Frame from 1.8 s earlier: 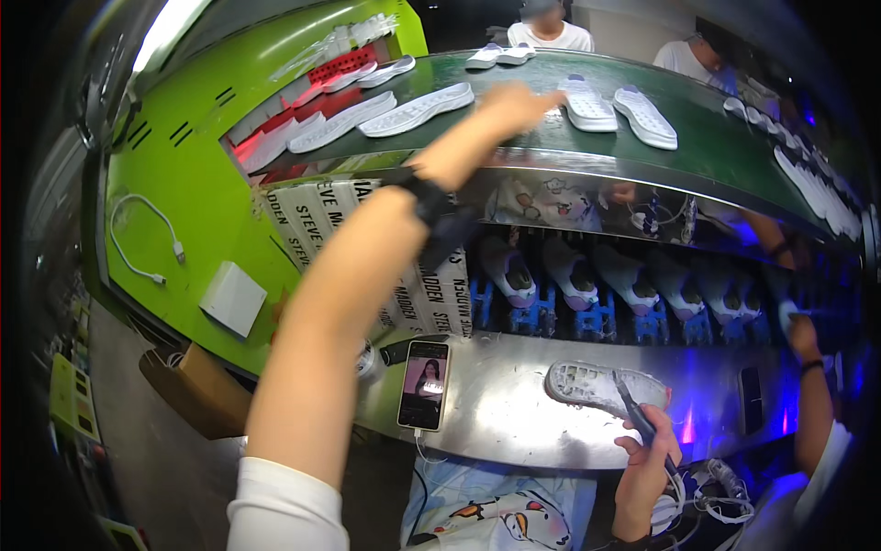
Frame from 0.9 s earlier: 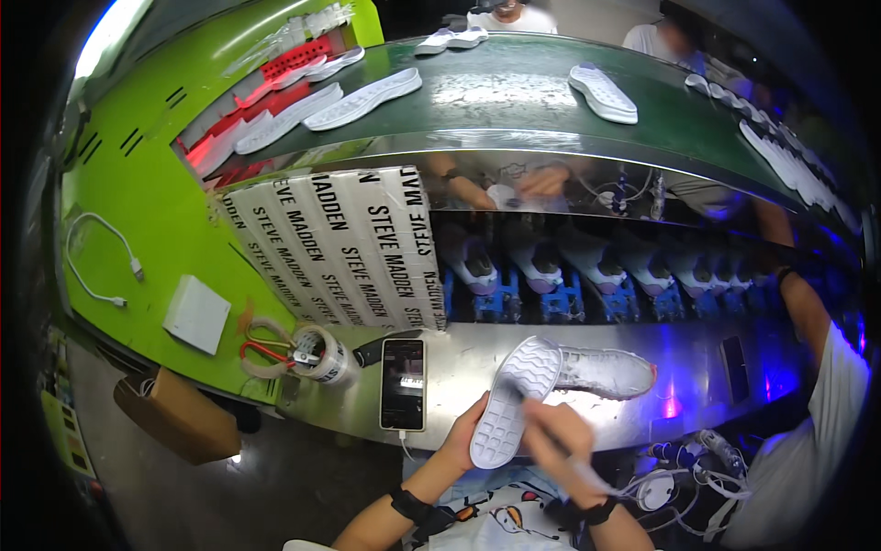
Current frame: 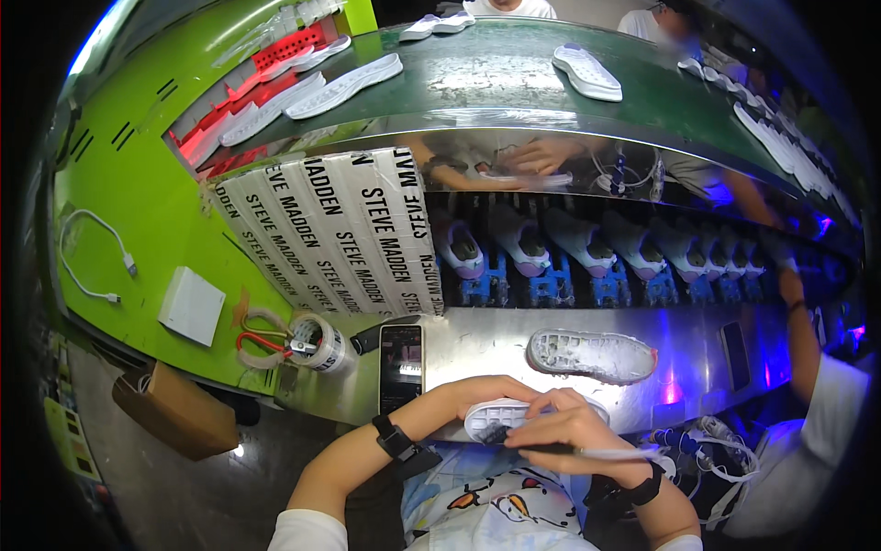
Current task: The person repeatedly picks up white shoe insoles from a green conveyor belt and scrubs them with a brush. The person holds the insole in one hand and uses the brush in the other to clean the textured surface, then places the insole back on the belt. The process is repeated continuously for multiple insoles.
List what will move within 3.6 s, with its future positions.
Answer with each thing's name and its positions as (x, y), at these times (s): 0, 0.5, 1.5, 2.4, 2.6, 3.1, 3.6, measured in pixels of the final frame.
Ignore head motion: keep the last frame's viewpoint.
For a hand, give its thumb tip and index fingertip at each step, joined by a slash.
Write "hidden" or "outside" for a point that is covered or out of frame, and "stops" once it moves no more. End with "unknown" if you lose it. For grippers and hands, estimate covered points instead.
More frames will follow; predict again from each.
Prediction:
black brush with hose: (540, 445) (567, 375) (549, 431) (607, 414) (608, 404) (650, 459) (680, 409)
white shoe sole: (530, 419) (517, 379) (545, 360) (531, 400) (544, 385) (255, 73) (320, 85)
left hand: (533, 400)/(544, 415) (488, 375)/(527, 366) (515, 348)/(553, 361) (539, 382)/(545, 380) (535, 362)/(566, 370) outside (305, 121)/(250, 94)
right hand: (531, 456)/(517, 445) (558, 379)/(559, 359) (540, 433)/(532, 426) (604, 409)/(594, 419) (611, 398)/(594, 402) (676, 469)/(662, 449) (678, 424)/(687, 402)

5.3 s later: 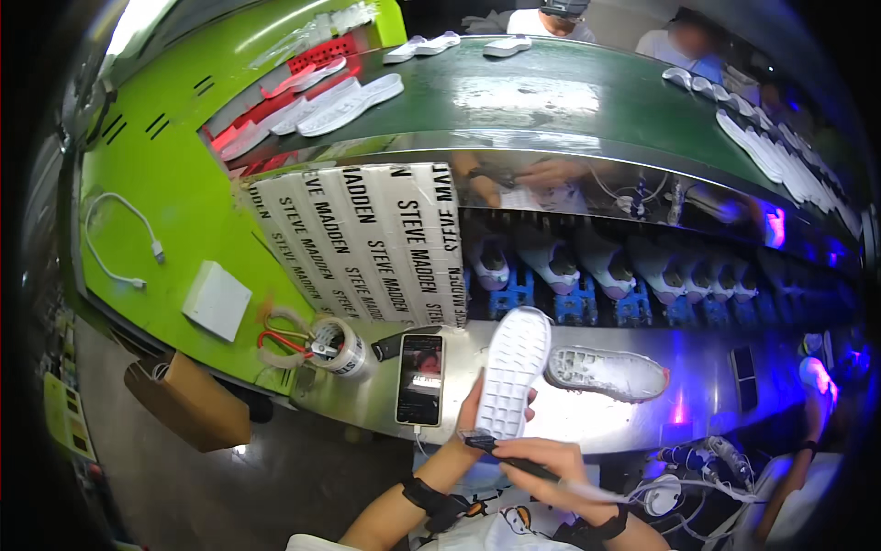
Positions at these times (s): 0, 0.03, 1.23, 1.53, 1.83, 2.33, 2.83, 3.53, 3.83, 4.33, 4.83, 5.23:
black brush with hose: (520, 461) (527, 451) (600, 417) (604, 406) (600, 417) (616, 430) (623, 444) (653, 439) (691, 429) (707, 400) (703, 365) (704, 364)
white shoe sole: (511, 375) (508, 374) (537, 375) (537, 362) (537, 360) (570, 377) (587, 416) (579, 345) (347, 103) stops
white shoe sole: (747, 146) (747, 146) (747, 146) (747, 146) (747, 146) (747, 146) (747, 146) (747, 146) (747, 146) (747, 146) (745, 141) (730, 122)
left hand: (481, 373)/(522, 369) (478, 370)/(520, 365) (528, 372)/(563, 357) (529, 357)/(569, 350) (529, 355)/(576, 351) (561, 366)/(597, 374) (610, 411)/(629, 401) (591, 332)/(626, 341) (499, 60)/(530, 64) (676, 104)/(669, 95) (765, 154)/(745, 144) (699, 99)/(694, 101)
right hand: (521, 454)/(514, 437) (517, 460)/(508, 445) (572, 429)/(572, 412) (592, 411)/(594, 393) (588, 422)/(583, 406) (599, 431)/(590, 429) (608, 449)/(602, 444) (672, 436)/(653, 439) (725, 422)/(698, 423) (707, 402)/(712, 379) (710, 372)/(707, 360) (712, 370)/(708, 360)

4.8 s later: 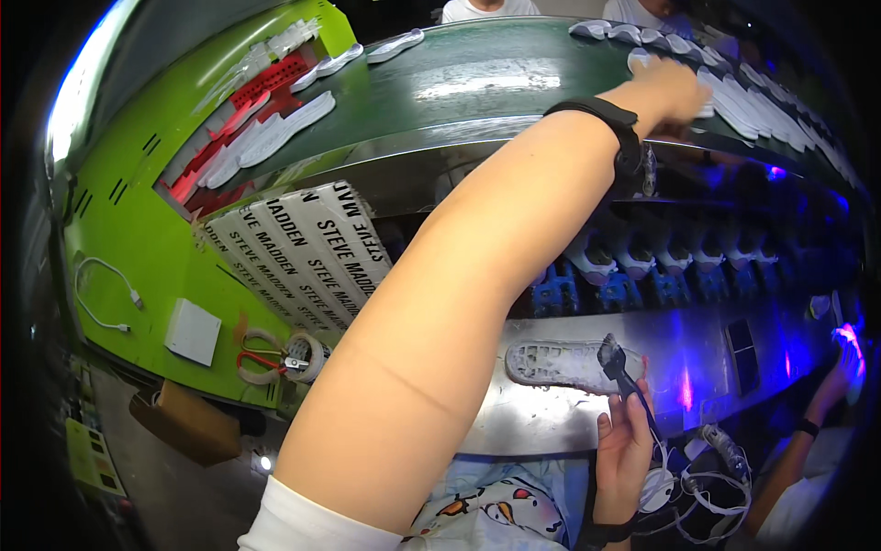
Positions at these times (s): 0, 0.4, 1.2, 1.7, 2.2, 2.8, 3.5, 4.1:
black brush with hose: (630, 390) (631, 388) (395, 448) (385, 475) (419, 442) (421, 459) (424, 474) (478, 443)
white shoe sole: (670, 85) (592, 59) (408, 398) (420, 423) (420, 396) (421, 381) (445, 422) (459, 416)
left hand: (710, 98)/(684, 92) (569, 45)/(570, 51) (381, 393)/(411, 391) (404, 404)/(428, 414) (395, 387)/(435, 377) (386, 375)/(438, 372) (394, 420)/(420, 409) (439, 402)/(451, 412)
right hand: (636, 400)/(639, 381) (639, 399)/(639, 382) (385, 442)/(381, 429) (379, 482)/(369, 470) (408, 449)/(406, 432) (396, 454)/(391, 451) (408, 474)/(409, 471) (468, 436)/(462, 441)

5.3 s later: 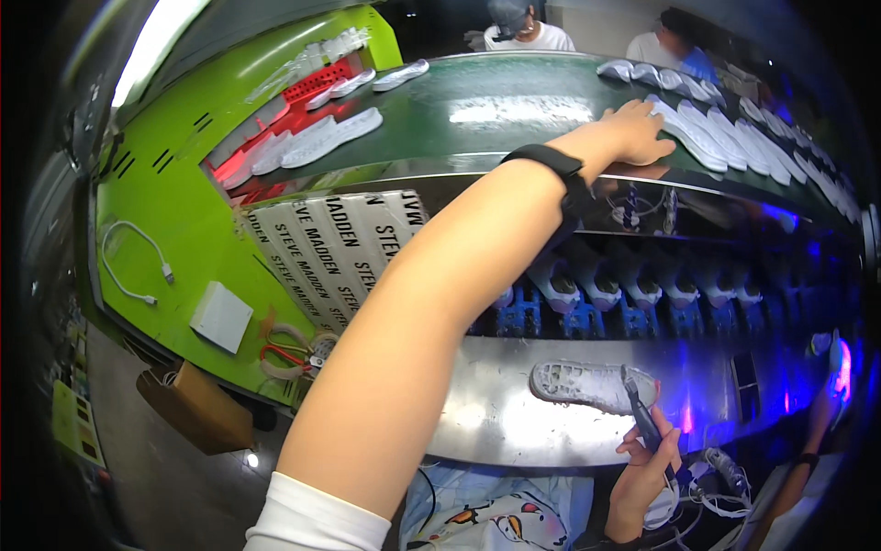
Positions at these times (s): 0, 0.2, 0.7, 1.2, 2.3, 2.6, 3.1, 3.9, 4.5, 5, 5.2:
black brush with hose: (644, 420) (663, 407) (640, 400) (530, 429) (499, 456) (504, 416) (477, 444) (521, 438) (551, 404) (568, 415) (591, 420)
white shoe sole: (687, 134) (698, 141) (643, 122) (492, 388) (477, 433) (489, 389) (479, 378) (516, 400) (501, 399) (324, 145) (324, 145)
left hand: (667, 145)/(656, 122) (701, 156)/(689, 151) (635, 105)/(628, 108) (455, 375)/(494, 384) (490, 396)/(504, 417) (467, 378)/(505, 375) (455, 368)/(498, 365) (486, 392)/(512, 385) (482, 376)/(506, 389) (448, 101)/(483, 98) (632, 150)/(621, 119)
right hand: (676, 431)/(647, 415) (676, 416)/(667, 402) (636, 410)/(644, 393) (509, 430)/(510, 410) (492, 454)/(480, 443) (500, 419)/(497, 403) (471, 430)/(465, 422) (497, 441)/(494, 436) (550, 405)/(537, 407) (588, 424)/(576, 413) (579, 429)/(591, 409)

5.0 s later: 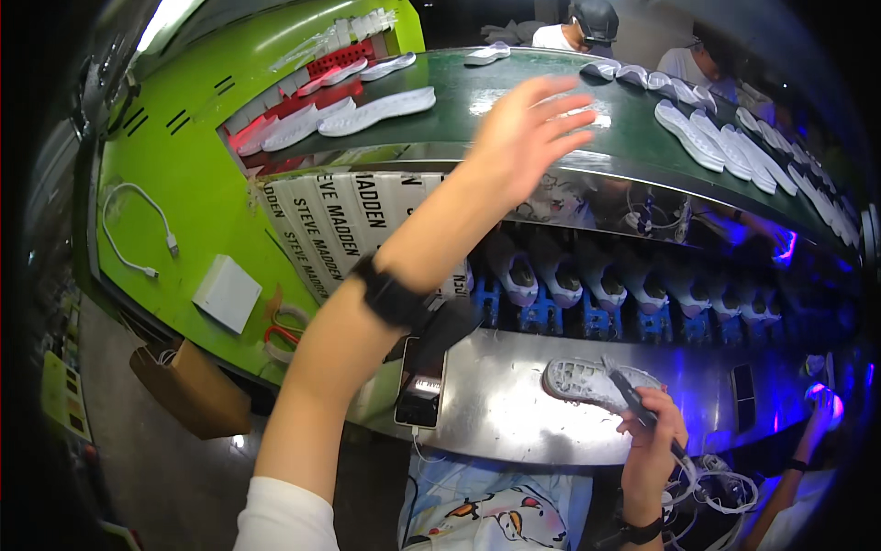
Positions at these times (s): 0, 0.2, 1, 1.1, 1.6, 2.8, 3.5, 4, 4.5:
black brush with hose: (637, 406) (650, 412) (666, 402) (659, 404) (531, 421) (581, 406) (562, 392) (512, 451) (566, 437)
white shoe sole: (690, 136) (690, 136) (654, 139) (589, 231) (501, 387) (528, 395) (518, 378) (506, 368) (544, 382)
left hand: (553, 83)/(573, 87) (689, 159)/(678, 129) (640, 142)/(632, 128) (581, 226)/(593, 206) (471, 380)/(505, 380) (406, 373)/(422, 384) (496, 370)/(532, 363) (489, 356)/(531, 356) (529, 363)/(557, 376)
right hand: (657, 414)/(644, 404) (639, 421)/(650, 401) (661, 409)/(663, 395) (655, 414)/(659, 397) (513, 415)/(512, 398) (583, 413)/(577, 396) (550, 400)/(556, 378) (510, 442)/(505, 427) (546, 439)/(537, 440)

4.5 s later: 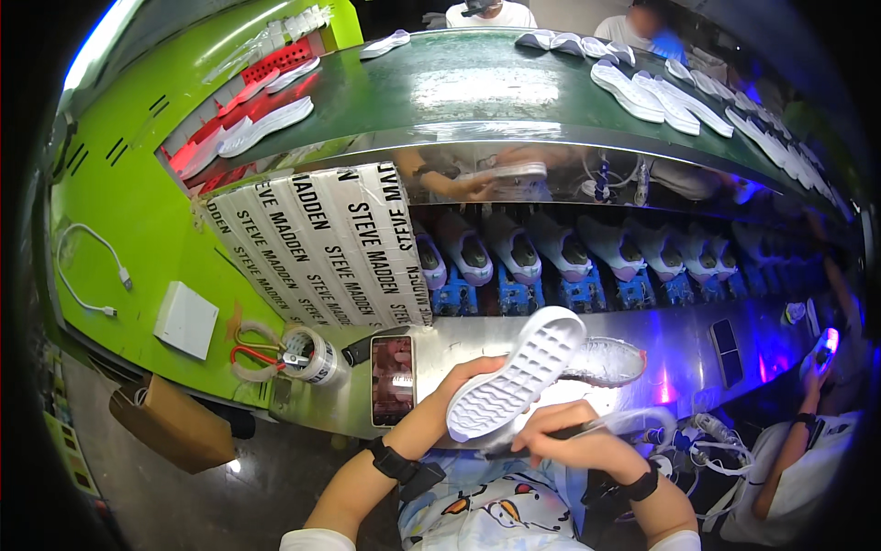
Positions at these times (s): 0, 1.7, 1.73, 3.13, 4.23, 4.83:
black brush with hose: (548, 435) (671, 377) (671, 374) (485, 450) (536, 390) (530, 434)
white shoe sole: (516, 375) (322, 99) stops
white shoe sole: (628, 91) (634, 77) (631, 73) (483, 371) (491, 362) (500, 363)
left hand: (497, 356)/(531, 366) (666, 88)/(644, 75) (660, 75)/(636, 65) (450, 361)/(488, 365) (467, 359)/(500, 348) (472, 351)/(518, 351)
right hand: (526, 440)/(516, 442) (671, 388)/(676, 369) (673, 385)/(676, 367) (473, 457)/(457, 446) (524, 388)/(524, 367) (508, 431)/(498, 432)

